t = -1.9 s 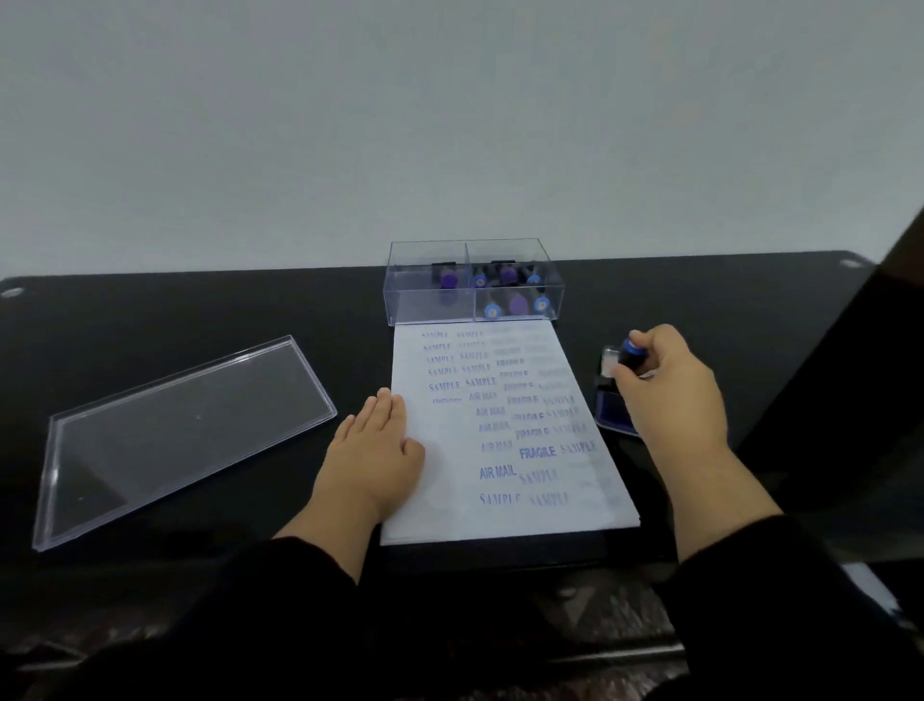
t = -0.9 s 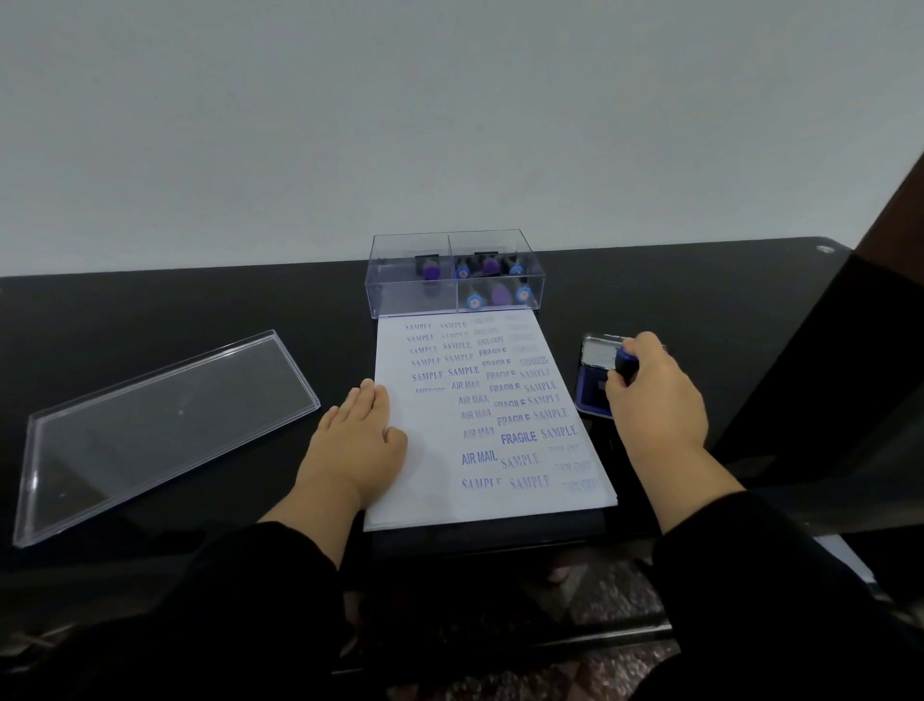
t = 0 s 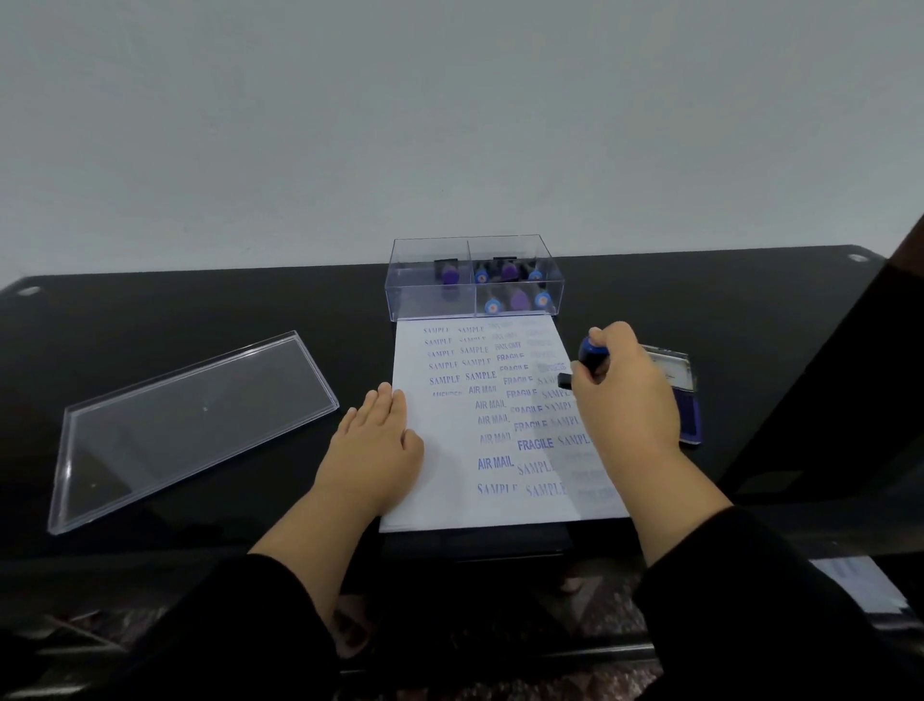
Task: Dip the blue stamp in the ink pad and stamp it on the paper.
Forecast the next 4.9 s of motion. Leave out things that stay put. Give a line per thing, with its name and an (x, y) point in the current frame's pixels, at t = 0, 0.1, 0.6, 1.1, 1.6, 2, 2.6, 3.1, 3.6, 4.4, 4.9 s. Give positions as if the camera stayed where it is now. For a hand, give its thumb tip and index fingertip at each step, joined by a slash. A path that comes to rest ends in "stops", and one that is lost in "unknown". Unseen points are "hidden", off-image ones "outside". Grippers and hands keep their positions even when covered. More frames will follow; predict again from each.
blue-handled rubber stamp: (588, 364) (566, 364) (481, 374) (448, 387) (450, 388) (449, 390) (524, 364) (532, 369) (536, 368) (546, 364) (641, 369)
right hand: (581, 358)/(587, 341) (556, 359)/(563, 346) (471, 370)/(474, 353) (441, 383)/(440, 368) (443, 384)/(442, 366) (442, 386)/(442, 370) (513, 356)/(526, 334) (520, 361)/(537, 340) (523, 359)/(540, 338) (534, 356)/(547, 334) (632, 366)/(640, 344)

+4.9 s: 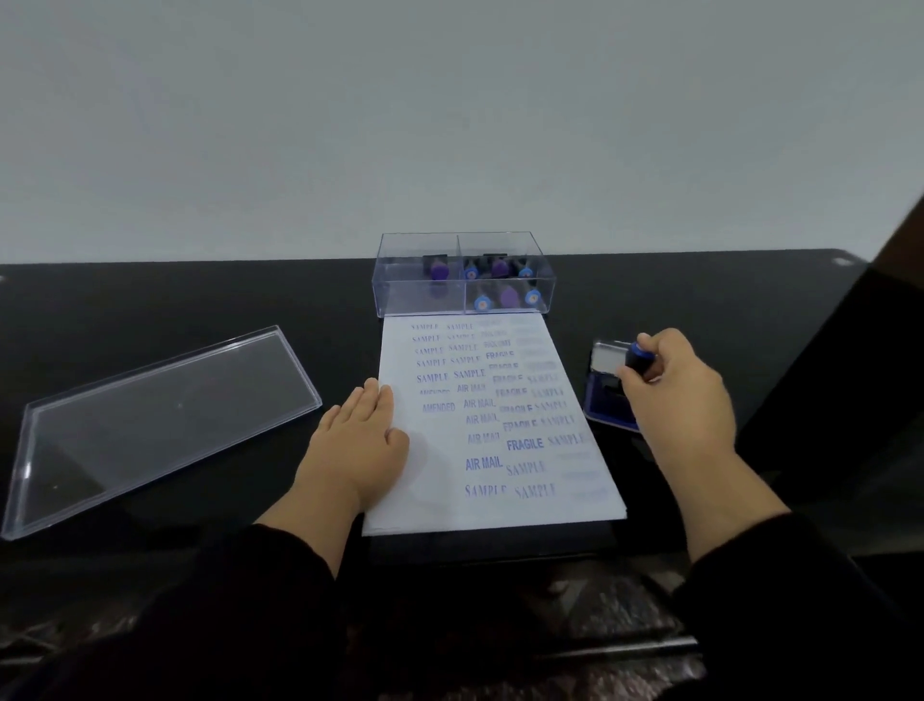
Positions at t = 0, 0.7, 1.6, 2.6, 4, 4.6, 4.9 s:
blue-handled rubber stamp: (635, 369) (637, 381) (579, 369) (443, 401) (520, 376) (513, 378) (512, 378)
right hand: (626, 365)/(634, 342) (632, 381)/(635, 365) (570, 366)/(576, 348) (435, 400)/(433, 380) (511, 373)/(522, 349) (503, 373)/(514, 351) (500, 372)/(511, 348)

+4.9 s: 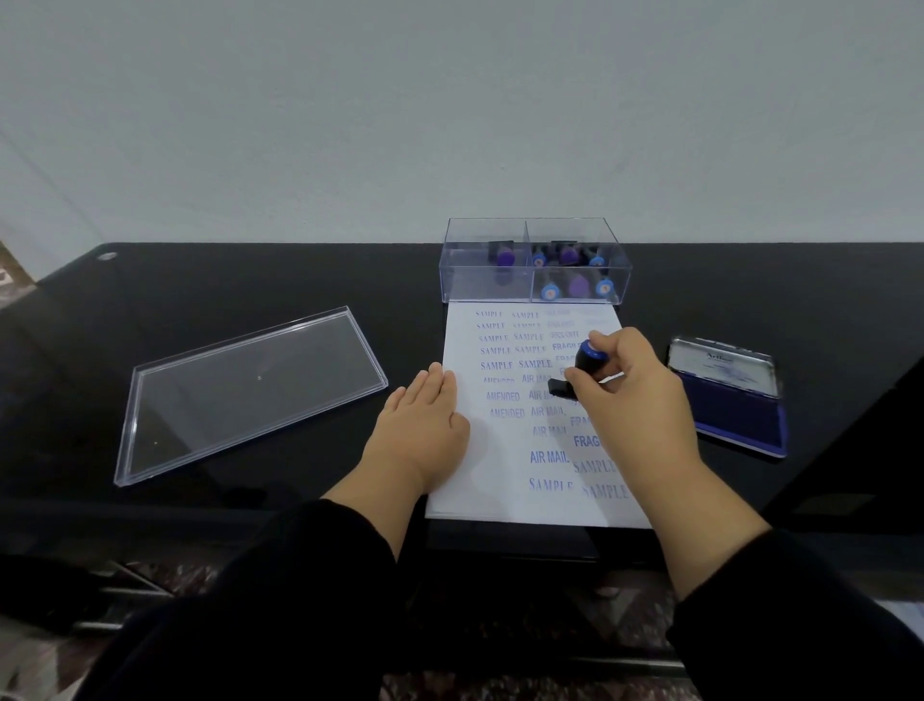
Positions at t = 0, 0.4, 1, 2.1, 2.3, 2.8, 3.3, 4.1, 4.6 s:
blue-handled rubber stamp: (583, 370) (596, 364) (715, 364) (721, 381) (721, 381) (724, 373) (620, 366) (511, 406) (510, 411)
right hand: (571, 364)/(584, 339) (584, 361)/(597, 337) (707, 365)/(717, 340) (715, 378)/(720, 364) (715, 378)/(718, 361) (720, 367)/(728, 343) (610, 362)/(620, 338) (501, 409)/(503, 389) (500, 413)/(500, 390)

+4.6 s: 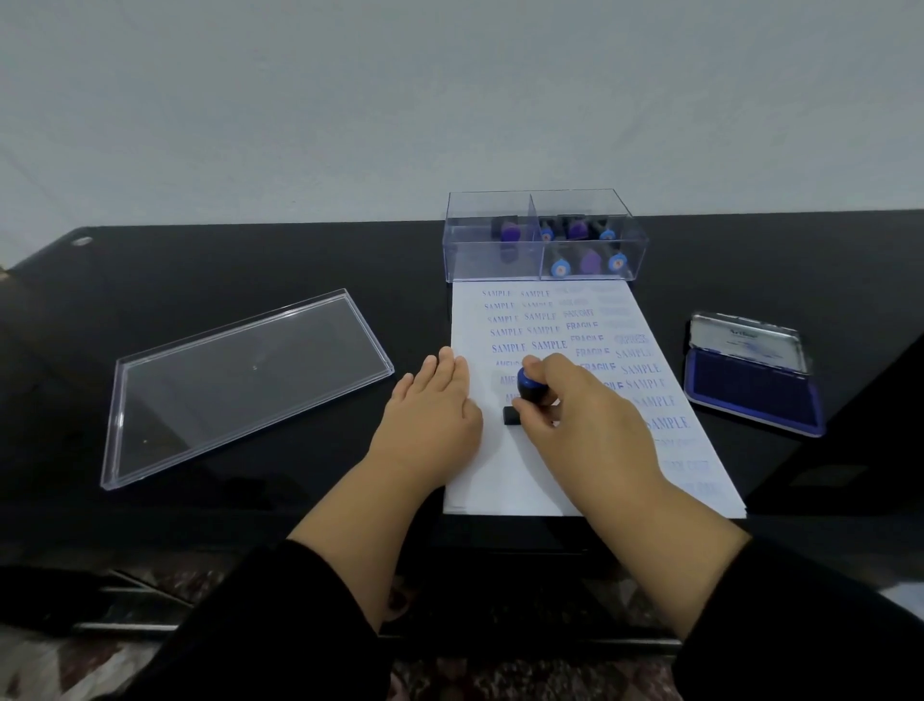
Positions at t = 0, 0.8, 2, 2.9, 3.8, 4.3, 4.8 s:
blue-handled rubber stamp: (530, 396) (608, 366) (614, 370) (763, 355) (746, 366) stops
right hand: (519, 399)/(518, 374) (594, 363)/(610, 333) (602, 363)/(615, 330) (751, 350)/(762, 327) (743, 366)/(747, 354) stops

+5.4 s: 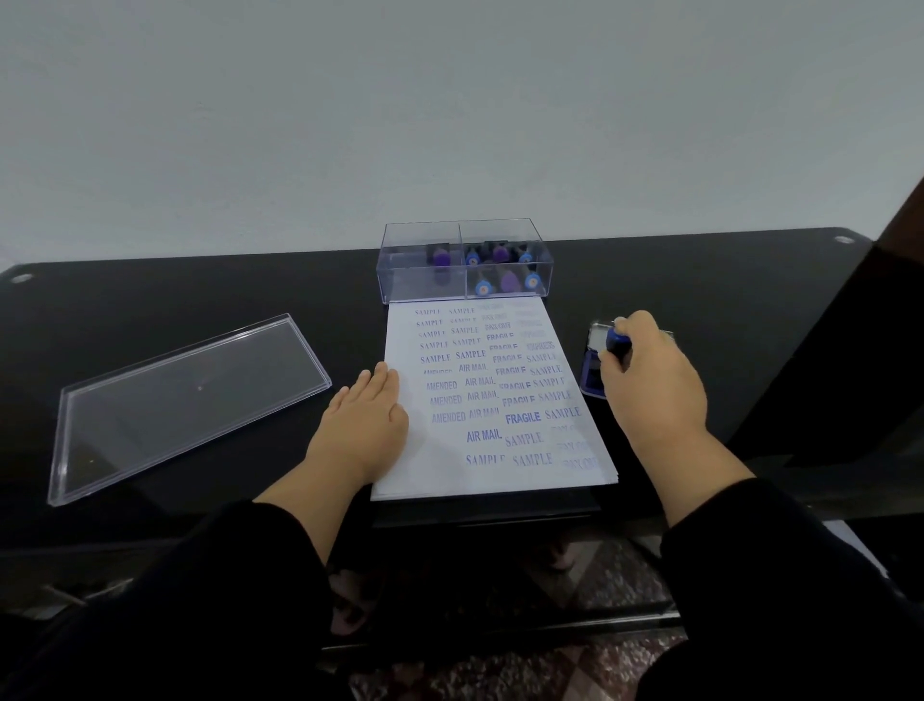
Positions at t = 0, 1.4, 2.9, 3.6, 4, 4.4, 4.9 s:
blue-handled rubber stamp: (616, 353) (437, 409) (434, 418) (434, 417) (436, 415) (487, 376) (490, 371)
right hand: (613, 346)/(619, 333) (430, 415)/(431, 393) (429, 424)/(430, 408) (428, 421)/(430, 402) (428, 418)/(428, 394) (477, 377)/(489, 352) (477, 373)/(489, 346)

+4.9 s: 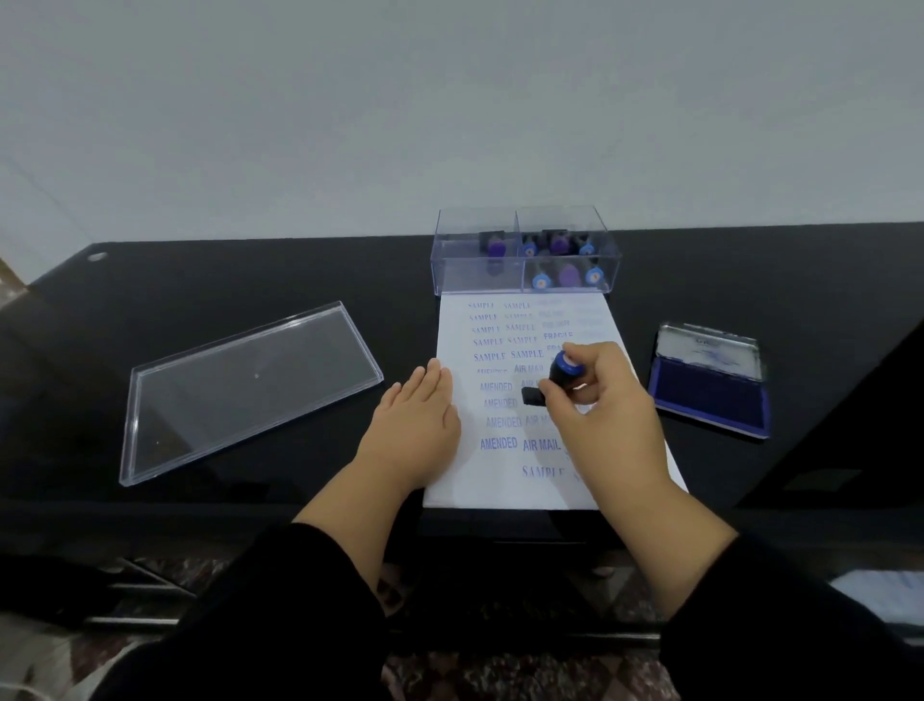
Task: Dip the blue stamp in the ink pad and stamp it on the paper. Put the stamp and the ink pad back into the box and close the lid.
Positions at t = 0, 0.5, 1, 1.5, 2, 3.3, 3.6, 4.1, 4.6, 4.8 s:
blue-handled rubber stamp: (559, 380) (566, 320) (521, 201) (484, 199) (456, 225) (456, 246) stops
left hand: (445, 399)/(441, 361) (446, 388)/(438, 374) (459, 251)/(438, 224) (438, 245)/(430, 230) (443, 250)/(445, 251) (435, 247)/(438, 244) (450, 243)/(431, 229) (607, 351)/(582, 303) (670, 412)/(640, 320) (674, 406)/(644, 319)
right hand: (540, 379)/(557, 352) (552, 317)/(565, 292) (508, 203)/(505, 177) (486, 193)/(475, 183) (452, 224)/(445, 214) (464, 213)/(459, 210) (505, 219)/(498, 228) (648, 287)/(643, 293) (768, 325)/(764, 323) (762, 336)/(760, 343)

